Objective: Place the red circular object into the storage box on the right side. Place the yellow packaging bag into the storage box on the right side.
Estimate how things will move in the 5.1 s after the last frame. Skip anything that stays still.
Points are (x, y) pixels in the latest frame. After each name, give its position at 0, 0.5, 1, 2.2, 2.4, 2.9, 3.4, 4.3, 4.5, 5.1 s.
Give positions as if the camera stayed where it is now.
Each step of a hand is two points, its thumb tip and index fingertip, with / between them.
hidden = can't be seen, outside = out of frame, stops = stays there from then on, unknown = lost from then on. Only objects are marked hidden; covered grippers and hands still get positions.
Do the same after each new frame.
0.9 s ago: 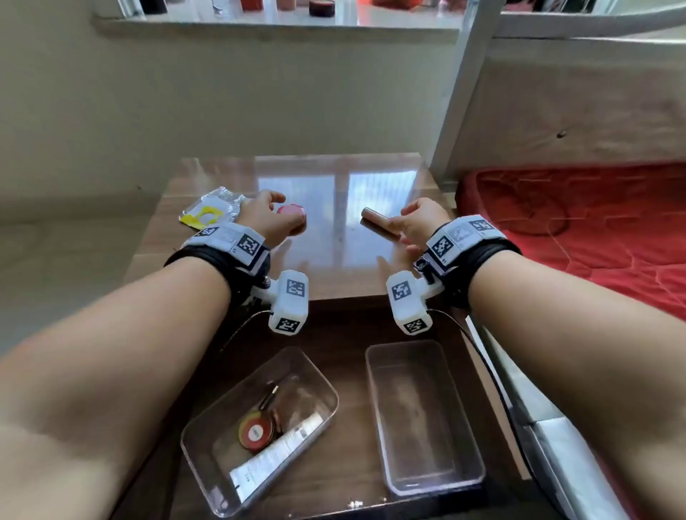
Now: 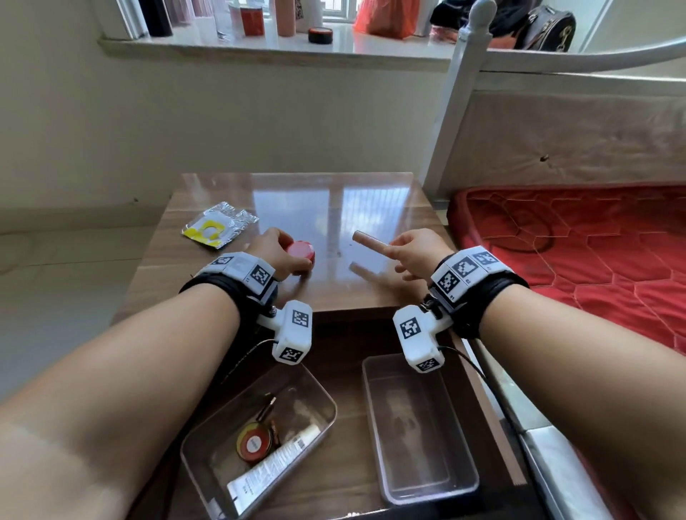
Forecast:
red round compact: (301, 253) (340, 291) (359, 354) (381, 372) (402, 393) (399, 423) (399, 432) stops
slim beige cosmetic tube: (373, 243) (404, 331) hidden hidden hidden hidden hidden hidden hidden hidden
yellow and silver packaging bag: (219, 225) (219, 225) (219, 225) (219, 225) (219, 225) (219, 225) (229, 227) (330, 337) (366, 378) (435, 440)
left hand: (311, 265)/(290, 245) (356, 312)/(339, 278) (360, 377)/(363, 337) (357, 363)/(358, 328) (328, 310)/(332, 298) (243, 264)/(225, 239) (256, 268)/(238, 253) (314, 313)/(317, 309) (329, 329)/(333, 324) (309, 358)/(302, 340)
right hand: (372, 246)/(386, 259) (398, 304)/(399, 300) (410, 402)/(411, 394) (386, 365)/(386, 360) (399, 381)/(399, 376) (404, 409)/(408, 393) (375, 388)/(380, 387) (367, 329)/(369, 302) (371, 329)/(371, 313) (423, 367)/(421, 359)

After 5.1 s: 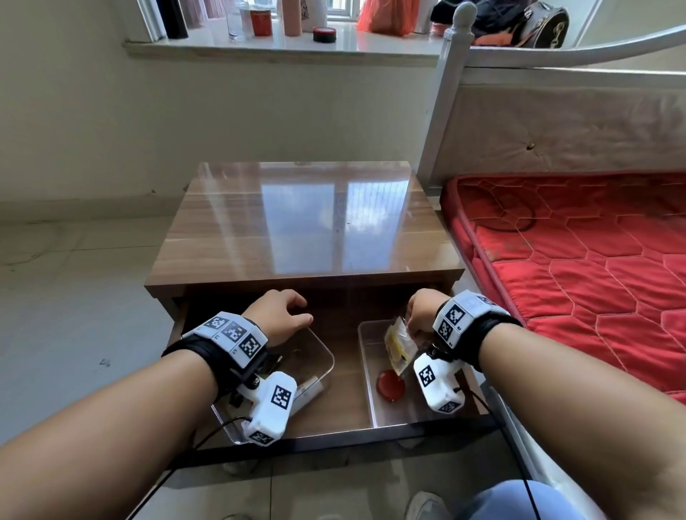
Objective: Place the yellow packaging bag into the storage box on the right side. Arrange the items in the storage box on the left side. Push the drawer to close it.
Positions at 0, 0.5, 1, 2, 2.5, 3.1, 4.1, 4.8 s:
yellow and silver packaging bag: (400, 345) (378, 368) stops
clear plastic box with white tube and cosmetics: (281, 381) (282, 377) (284, 377) (330, 390) (319, 400) stops
wooden drawer with black front: (330, 377) (330, 377) (330, 377) (330, 377) (316, 383) (314, 366) (320, 338) (321, 334)
left hand: (311, 315)/(305, 302) (258, 344)/(245, 345) (254, 349)/(248, 354) (318, 379)/(306, 385) (308, 397)/(293, 420) (301, 377)/(286, 391) (271, 343)/(252, 269) (273, 336)/(255, 271)
right hand: (410, 327)/(408, 318) (402, 338)/(407, 340) (373, 353)/(368, 353) (368, 370)/(362, 368) (372, 447)/(385, 411) (367, 404)/(384, 376) (381, 338)/(390, 264) (378, 332)/(387, 267)

